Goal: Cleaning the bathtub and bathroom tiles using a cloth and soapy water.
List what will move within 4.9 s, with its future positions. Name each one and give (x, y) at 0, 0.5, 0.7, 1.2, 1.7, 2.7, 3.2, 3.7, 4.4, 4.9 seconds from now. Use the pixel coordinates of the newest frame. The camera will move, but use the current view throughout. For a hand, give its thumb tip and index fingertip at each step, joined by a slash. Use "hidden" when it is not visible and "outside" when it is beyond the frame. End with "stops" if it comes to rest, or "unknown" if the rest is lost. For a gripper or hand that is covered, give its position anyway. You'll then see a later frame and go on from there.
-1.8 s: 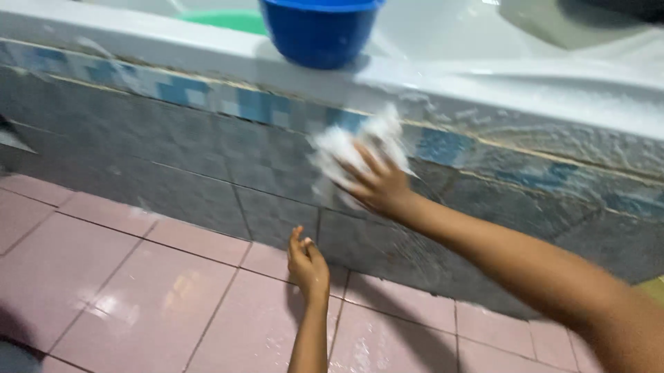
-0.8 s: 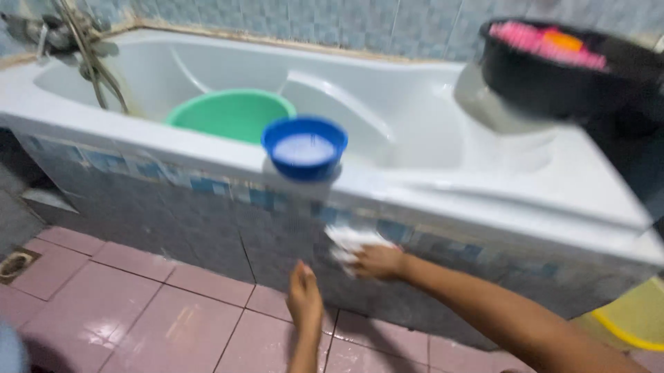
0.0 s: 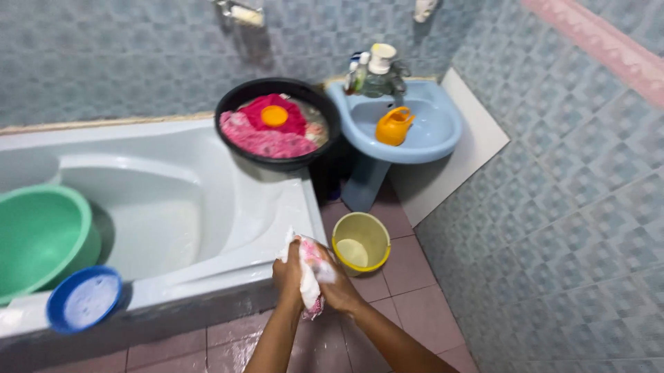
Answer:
white cloth with pink patch: (308, 271) (353, 180) (359, 159) (363, 142) (331, 185) (285, 240) (284, 242) (282, 260) (255, 279) (218, 290)
orange plastic kettle: (393, 127) (393, 127) (393, 127) (383, 139) (387, 138) (341, 213) (351, 197) (328, 194) (306, 210) (259, 229)
left hand: (294, 239)/(303, 250) (359, 163)/(350, 159) (366, 142)/(354, 143) (356, 128)/(349, 133) (317, 176)/(311, 184) (287, 231)/(267, 225) (298, 235)/(283, 224) (303, 251)/(278, 240) (257, 278)/(233, 279) (227, 293)/(204, 290)
right hand: (309, 262)/(309, 241) (369, 164)/(351, 174) (383, 143)/(372, 149) (393, 120)/(384, 126) (387, 119)/(386, 123) (314, 210)/(318, 209) (321, 200)/(323, 199) (309, 223)/(308, 225) (275, 239)/(273, 239) (217, 267)/(219, 264)

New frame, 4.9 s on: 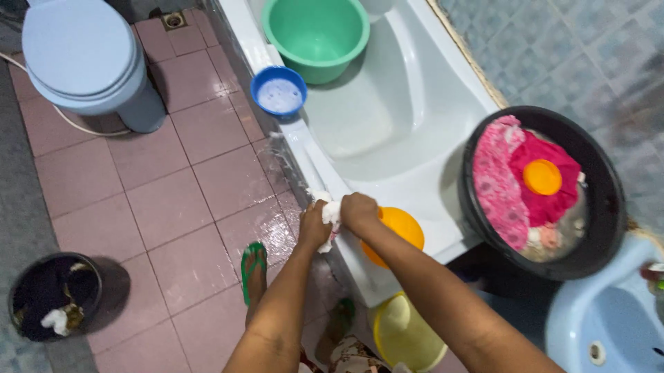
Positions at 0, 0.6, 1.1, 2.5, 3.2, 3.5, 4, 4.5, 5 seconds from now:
white cloth with pink patch: (327, 216) (305, 170) (344, 216) (365, 291) (409, 300) (408, 299) (382, 303) (311, 277) (267, 225)
orange plastic kettle: (394, 236) (349, 216) (408, 315) outside (460, 341) (476, 331) (434, 357) (394, 358) (353, 292)
left hand: (326, 224)/(324, 203) (306, 184)/(309, 163) (340, 229)/(348, 206) (355, 305)/(366, 280) (401, 313)/(406, 289) (404, 313)/(405, 289) (380, 315)/(376, 292) (312, 278)/(299, 263) (269, 231)/(257, 212)
right hand: (347, 208)/(349, 208) (334, 187)/(337, 189) (419, 262)/(420, 263) (378, 332)/(380, 329) (435, 294)/(433, 292) (470, 282)/(466, 281) (411, 318)/(409, 315) (379, 305)/(380, 301) (358, 246)/(364, 242)

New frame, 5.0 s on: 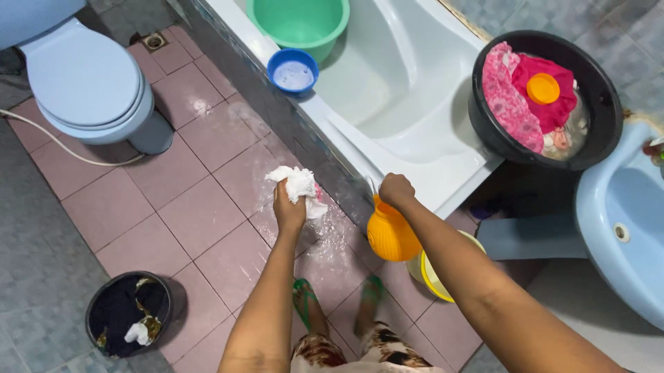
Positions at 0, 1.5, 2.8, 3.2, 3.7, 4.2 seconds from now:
white cloth with pink patch: (300, 188) (534, 201) (603, 213) (622, 221) (635, 225) (631, 224)
orange plastic kettle: (393, 232) (617, 235) outside outside outside outside
left hand: (303, 192)/(288, 177) (531, 201)/(537, 181) (605, 212)/(599, 196) (622, 224)/(618, 203) (635, 227)/(634, 209) (631, 225)/(632, 207)
right hand: (387, 189)/(390, 186) (658, 236)/outside outside (609, 232)/(626, 237) (614, 231)/(655, 240) (617, 235)/(645, 238)

